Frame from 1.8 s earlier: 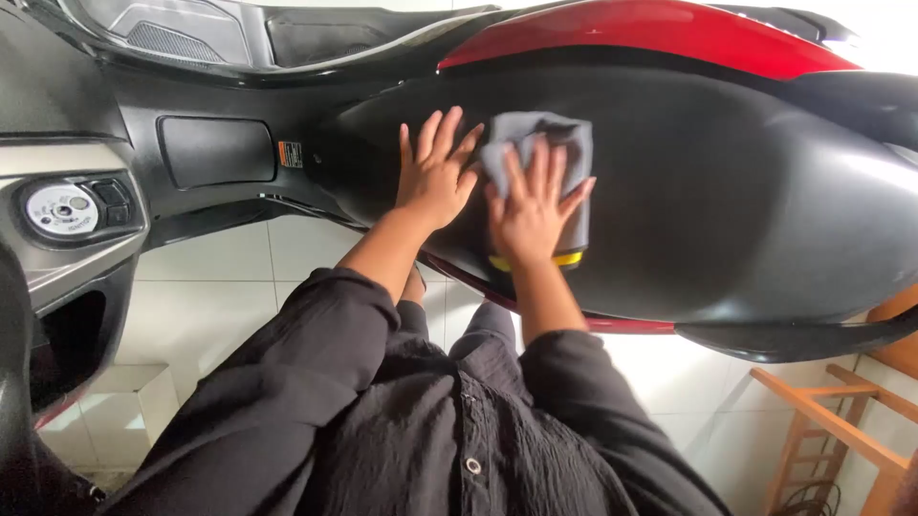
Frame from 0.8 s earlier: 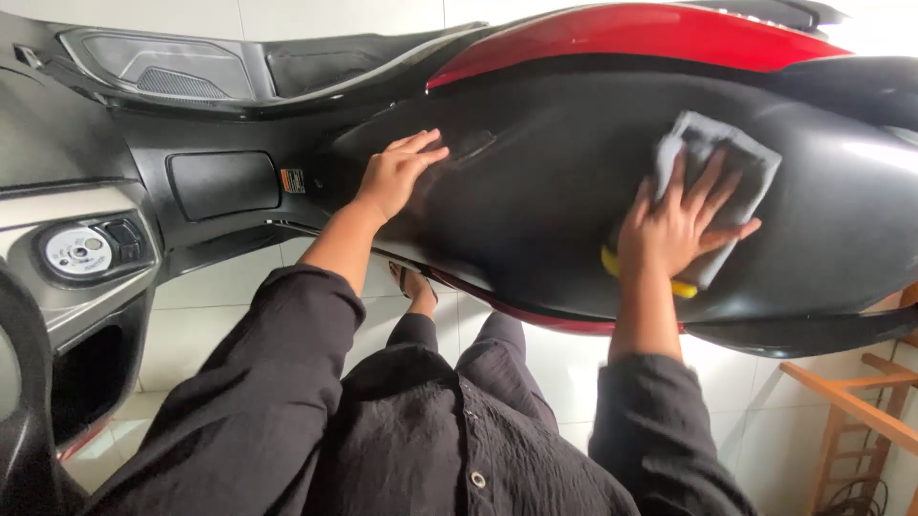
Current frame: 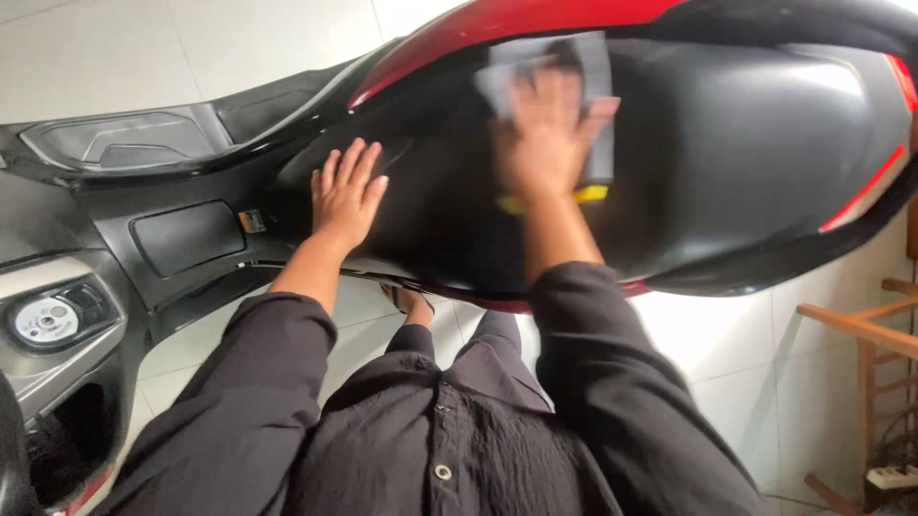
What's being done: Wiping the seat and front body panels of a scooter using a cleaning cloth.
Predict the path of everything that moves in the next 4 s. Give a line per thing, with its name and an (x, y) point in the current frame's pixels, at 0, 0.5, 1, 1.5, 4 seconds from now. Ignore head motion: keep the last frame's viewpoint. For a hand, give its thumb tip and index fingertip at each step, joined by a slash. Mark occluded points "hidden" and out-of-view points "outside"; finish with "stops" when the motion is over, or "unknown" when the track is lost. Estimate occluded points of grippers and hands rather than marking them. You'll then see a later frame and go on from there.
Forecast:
gray cleaning cloth with yellow edge: (549, 115) (834, 137) (856, 128) (806, 106) (832, 93)
left hand: (379, 178)/(377, 147) (387, 241)/(359, 195) (494, 252)/(498, 251) (517, 312)/(501, 319) outside
right hand: (502, 127)/(516, 79) (775, 113)/(828, 68) (795, 117)/(851, 67) (744, 120)/(776, 57) (760, 115)/(781, 54)

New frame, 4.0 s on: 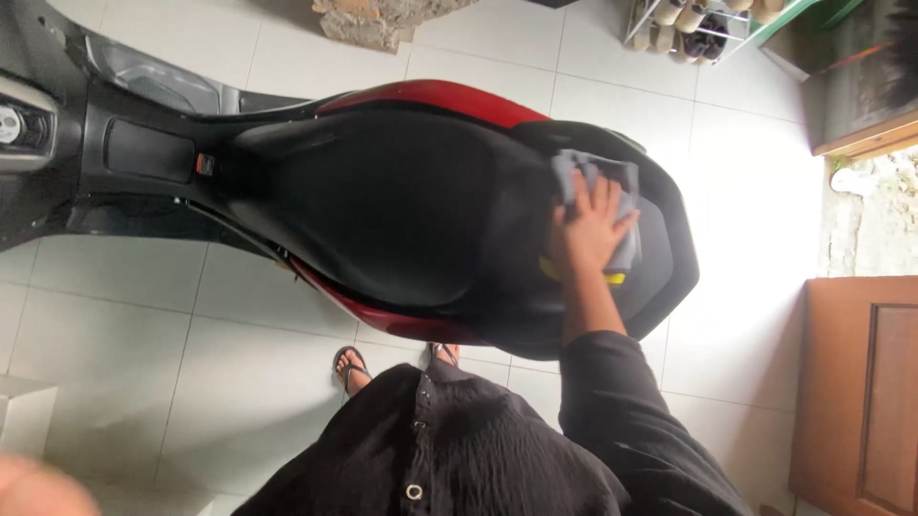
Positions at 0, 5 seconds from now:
gray cleaning cloth with yellow edge: (595, 212) (604, 156)
left hand: (122, 418)/(39, 371) (332, 420)/(327, 427)
right hand: (552, 211)/(566, 173) (581, 159)/(571, 130)

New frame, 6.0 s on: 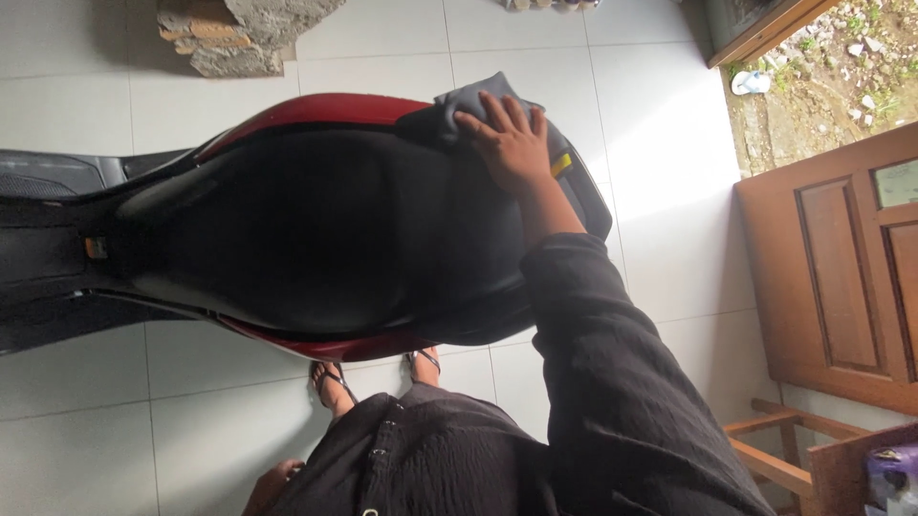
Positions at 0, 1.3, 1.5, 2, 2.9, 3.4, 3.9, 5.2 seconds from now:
gray cleaning cloth with yellow edge: (498, 126) (510, 307) (553, 275) (516, 303) (577, 176) (429, 117) (576, 175) (486, 184)
left hand: (308, 472)/(306, 457) (201, 430)/(212, 426) (193, 429)/(202, 427) (204, 410)/(210, 410) (283, 434)/(285, 423) (304, 484)/(304, 478) (285, 466)/(284, 465) (228, 465)/(235, 456)
right hand: (475, 136)/(462, 109) (481, 302)/(513, 286) (541, 281)/(571, 257) (496, 295)/(535, 292) (561, 185)/(583, 150) (400, 132)/(388, 117) (560, 183)/(577, 139) (445, 195)/(458, 158)

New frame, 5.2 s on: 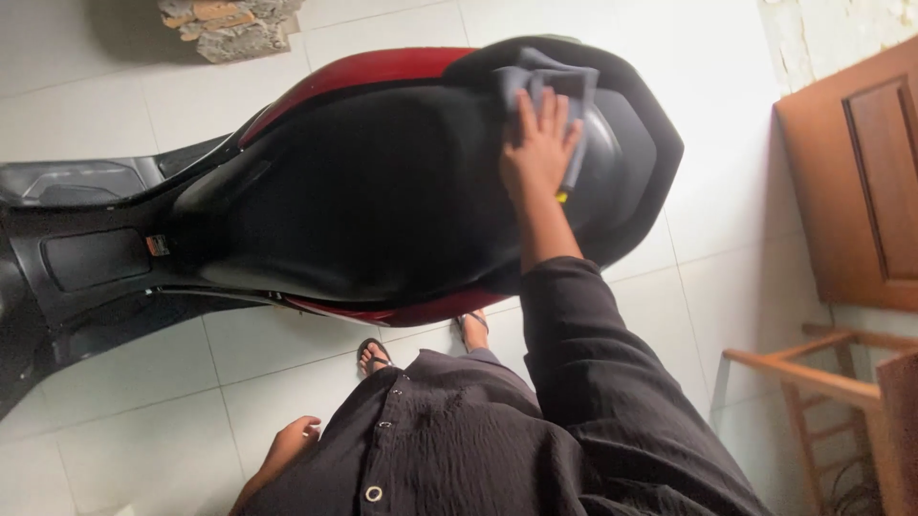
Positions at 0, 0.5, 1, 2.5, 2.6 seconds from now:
gray cleaning cloth with yellow edge: (546, 122) (476, 194) (420, 133) (304, 127) (270, 145)
left hand: (318, 431)/(322, 423) (380, 436)/(376, 431) (355, 463)/(360, 456) outside outside
right hand: (504, 140)/(515, 99) (448, 233)/(451, 188) (395, 169)/(385, 133) (277, 139)/(288, 136) (233, 155)/(259, 160)

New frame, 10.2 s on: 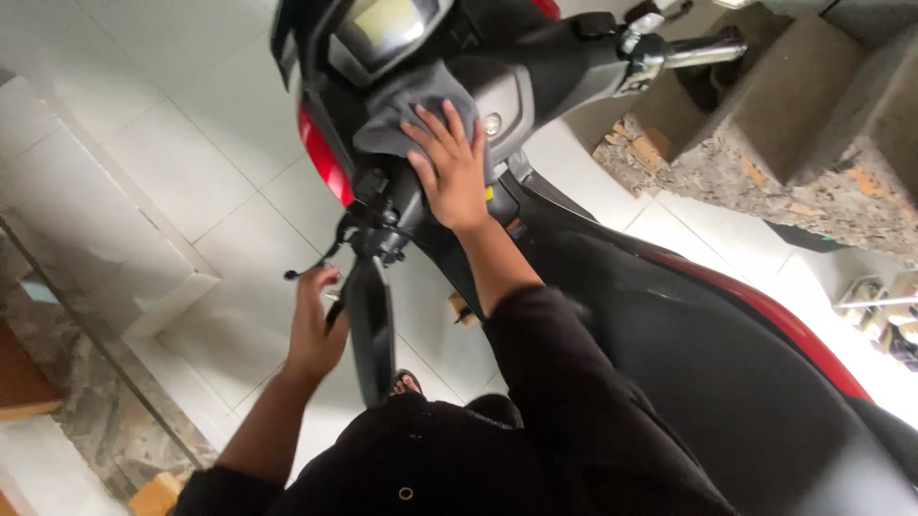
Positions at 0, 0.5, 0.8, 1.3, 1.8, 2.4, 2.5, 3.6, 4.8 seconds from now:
gray cleaning cloth with yellow edge: (420, 126) (416, 108) (392, 143) (386, 166) (327, 279) (324, 269) (317, 258) (444, 86) (479, 61)
left hand: (346, 305)/(338, 273) (401, 352)/(383, 312) (380, 369)/(384, 330) (325, 343)/(344, 298) (289, 272)/(329, 242) (302, 283)/(350, 250) (304, 281)/(355, 252) (352, 341)/(331, 285) (355, 294)/(346, 271)
right hand: (411, 152)/(403, 123) (403, 134)/(402, 110) (406, 172)/(391, 157) (384, 188)/(386, 160) (338, 326)/(351, 275) (339, 322)/(346, 271) (335, 315)/(340, 263) (415, 118)/(427, 97) (464, 50)/(470, 53)

